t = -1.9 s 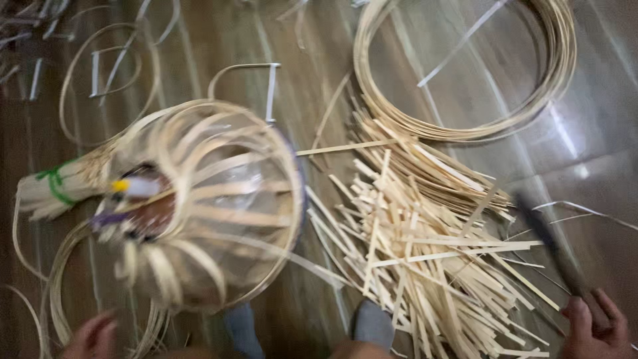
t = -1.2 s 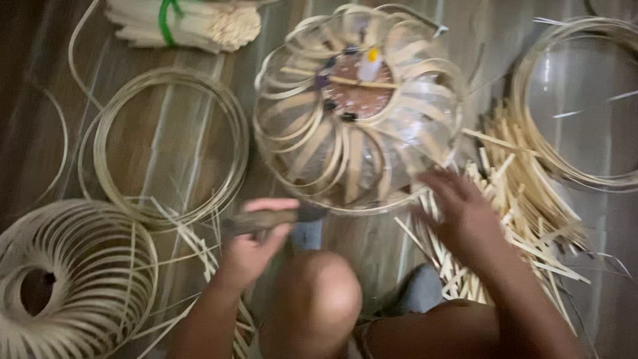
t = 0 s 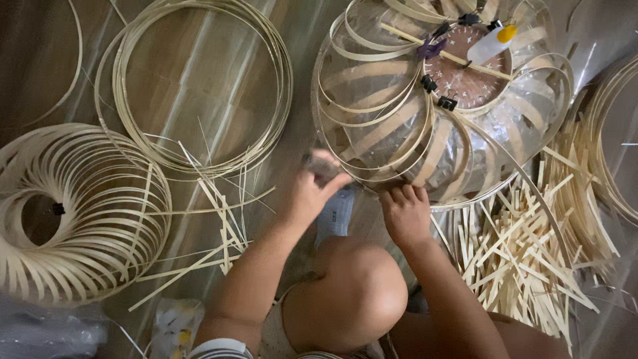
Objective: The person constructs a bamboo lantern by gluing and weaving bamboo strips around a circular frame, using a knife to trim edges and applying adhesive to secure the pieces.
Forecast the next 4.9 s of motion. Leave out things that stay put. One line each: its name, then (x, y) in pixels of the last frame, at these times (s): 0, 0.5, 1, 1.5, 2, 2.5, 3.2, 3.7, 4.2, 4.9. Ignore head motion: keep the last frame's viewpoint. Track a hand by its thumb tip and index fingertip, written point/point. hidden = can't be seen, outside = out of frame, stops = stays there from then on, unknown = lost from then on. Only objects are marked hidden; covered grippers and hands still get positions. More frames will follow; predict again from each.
round bamboo lantern frame on mold: (444, 95) (442, 96) (442, 99) (445, 101) (449, 103) (451, 102) (463, 103) (463, 103) (464, 108) (468, 103)
wooden-handled knife: (334, 172) (333, 168) (336, 172) (330, 171) (325, 165) (364, 193) (348, 203) (351, 203) (363, 191) (360, 188)
long curved bamboo strip: (528, 179) (528, 179) (528, 179) (528, 179) (528, 179) (528, 179) (504, 171) (505, 182) (497, 183) (520, 159)
left hand: (349, 177)/(332, 163) (345, 172)/(328, 160) (351, 175)/(335, 164) (345, 172)/(328, 161) (338, 156)/(318, 157) (384, 199)/(366, 182) (366, 208)/(354, 193) (365, 206)/(356, 191) (377, 195)/(365, 183) (374, 185)/(361, 176)
right hand: (385, 200)/(383, 192) (386, 198)/(384, 198) (386, 198)/(382, 193) (389, 199)/(385, 198) (387, 199)/(385, 197) (383, 204)/(382, 197) (499, 234)/(523, 213) (466, 276)/(463, 257) (417, 225)/(428, 225) (549, 231)/(575, 214)

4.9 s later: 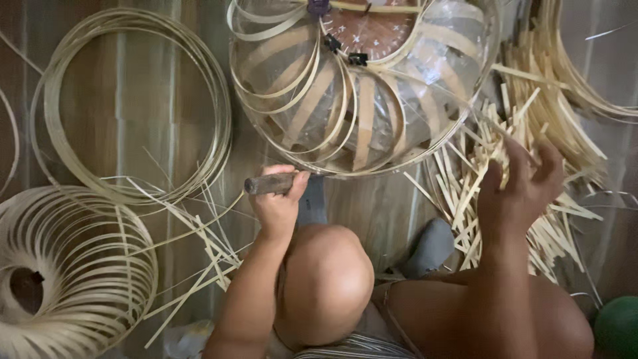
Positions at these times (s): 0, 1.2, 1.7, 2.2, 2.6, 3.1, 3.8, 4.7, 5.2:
round bamboo lantern frame on mold: (364, 58) (357, 62) (356, 64) (362, 59) (363, 59) (359, 54) (363, 53) (332, 48) (325, 51)
wooden-handled knife: (294, 181) (292, 181) (292, 182) (347, 198) (391, 178) (623, 248) (443, 230) (443, 237) (443, 237)
long curved bamboo strip: (439, 95) (410, 110) (410, 112) (406, 112) (329, 118) stops
left hand: (306, 172)/(290, 168) (307, 175)/(290, 171) (307, 175)/(289, 172) (344, 212)/(353, 182) (352, 191)/(357, 159) (320, 187)/(340, 171) (312, 185)/(307, 170) (283, 166)/(288, 159) (294, 172)/(294, 160)
right hand: (488, 157)/(503, 133) (363, 183)/(362, 183) (364, 185)/(361, 183) (364, 181)/(363, 177) (362, 183)/(365, 160) (549, 223)/(564, 220) (432, 243)/(440, 238) (471, 196)/(492, 192) (472, 214)/(476, 210)

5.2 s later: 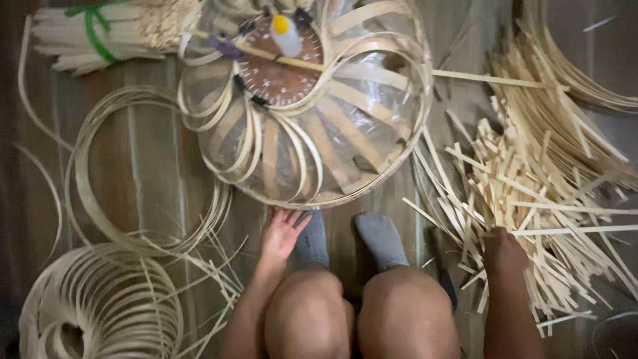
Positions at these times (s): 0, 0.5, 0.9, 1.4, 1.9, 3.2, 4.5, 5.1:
round bamboo lantern frame on mold: (304, 85) (307, 82) (300, 86) (308, 70) stops
pair of thin bamboo strips: hidden hidden hidden (375, 202) (285, 199) (300, 215) (363, 179) (349, 185)
left hand: (279, 208)/(281, 195) (266, 198)/(272, 188) (259, 205)/(264, 195) (198, 190)/(181, 178) (208, 186)/(205, 168) (259, 159)/(263, 150) (319, 153)/(321, 146) (328, 148)/(324, 136)
right hand: (487, 236)/(493, 231) (508, 266)/(505, 259) (514, 249)/(511, 244) (418, 209)/(410, 204) (440, 230)/(439, 229) (511, 185)/(522, 172) (412, 206)/(411, 199) (384, 220)/(383, 205)

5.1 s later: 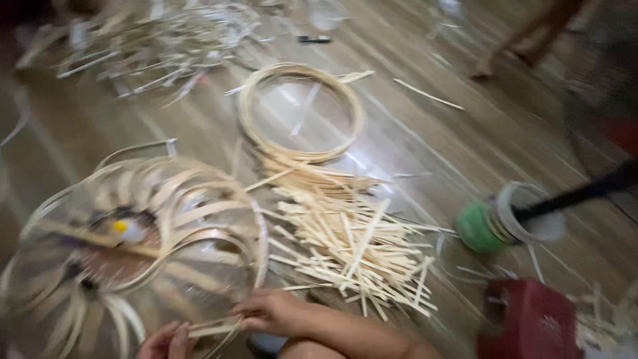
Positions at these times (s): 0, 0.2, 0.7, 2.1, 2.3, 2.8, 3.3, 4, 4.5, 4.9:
round bamboo lantern frame on mold: (135, 259) (135, 259) (135, 259) (184, 242) stops
glue bottle with yellow cap: (127, 230) (127, 230) (127, 230) (127, 230) (127, 230) (127, 230) (127, 230) (136, 227) (220, 235) (222, 251)
pair of thin bamboo strips: (211, 330) (209, 326) (212, 318) (213, 307) (211, 280) (190, 279) (187, 283) (208, 272) (216, 270) (207, 285)
left hand: (180, 316)/(171, 310) (186, 317)/(180, 314) (174, 321)/(171, 318) (193, 314)/(168, 291) (192, 311)/(168, 290) (195, 311)/(169, 289) (190, 310)/(167, 286) (196, 302)/(169, 279) (199, 303)/(174, 279) (200, 299)/(170, 281)
right hand: (242, 329)/(235, 319) (243, 330)/(236, 323) (258, 315)/(245, 309) (237, 296)/(213, 281) (233, 276)/(219, 264) (201, 280)/(197, 273) (189, 278)/(179, 274) (159, 230)/(144, 196) (221, 244)/(220, 224) (220, 261)/(229, 238)

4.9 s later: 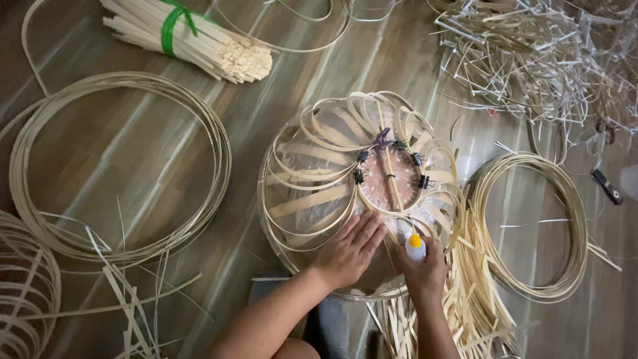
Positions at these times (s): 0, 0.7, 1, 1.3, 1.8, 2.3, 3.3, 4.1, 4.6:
round bamboo lantern frame on mold: (361, 195) (359, 193) (357, 192) (359, 191) (358, 191) (355, 190) (359, 189) (377, 192) (380, 197)
glue bottle with yellow cap: (416, 247) (413, 248) (394, 243) (394, 241) (394, 238) (400, 245) (396, 240) (412, 180) (400, 178)
pair of thin bamboo strips: (393, 254) (394, 246) hidden hidden hidden (382, 255) hidden (390, 267) (400, 310)
left hand: (373, 252)/(383, 224) (371, 250)/(383, 224) (374, 252)/(378, 226) (373, 254)/(378, 229) (371, 253)/(378, 230) (371, 250)/(379, 223) (372, 255)/(379, 228) (364, 258)/(383, 235) (366, 265)/(380, 245)
right hand: (397, 246)/(416, 242) (402, 256)/(420, 236) (385, 253)/(403, 234) (383, 249)/(399, 230) (383, 246)/(399, 226) (390, 250)/(406, 234) (385, 245)/(402, 229) (407, 186)/(434, 171) outside/(473, 357)

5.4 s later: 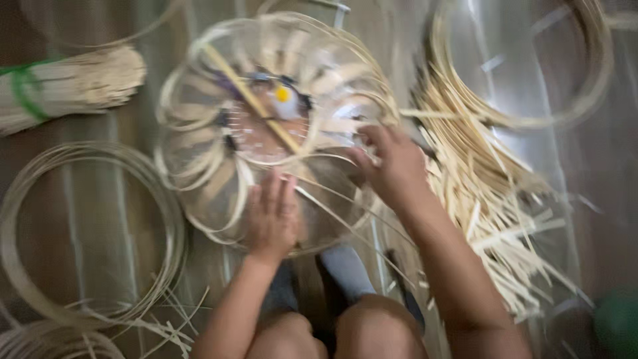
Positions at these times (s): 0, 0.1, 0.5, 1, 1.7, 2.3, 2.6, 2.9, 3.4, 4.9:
round bamboo lantern frame on mold: (279, 135) (276, 135) (260, 138) (250, 147) (240, 147) (243, 148) (235, 155) (244, 153) (285, 140) (311, 110)
wooden-handled knife: (404, 289) (404, 289) (404, 289) (404, 289) (404, 289) (404, 289) (404, 289) (404, 289) hidden (287, 244)
black binder clip: (305, 102) (305, 102) (304, 97) (312, 88) (246, 159) (248, 167) stops
pair of thin bamboo strips: (344, 214) (326, 209) (300, 191) (292, 198) (286, 218) (290, 219) (270, 214) (281, 225) stops
left hand: (294, 203)/(289, 177) (295, 205)/(290, 178) (292, 202)/(284, 173) (289, 206)/(279, 177) (292, 206)/(285, 176) (296, 206)/(292, 176) (286, 205)/(269, 195) (280, 229)/(278, 209) (245, 249)/(235, 240) (295, 263)/(288, 242)
right hand: (356, 154)/(365, 135) (316, 128)/(329, 106) (297, 102)/(315, 95) (313, 89)/(315, 91) (241, 159)/(250, 154) (305, 181)/(302, 159) (375, 245)/(369, 225) (388, 287)/(375, 274) (313, 306)/(311, 295) (332, 253)/(325, 226)

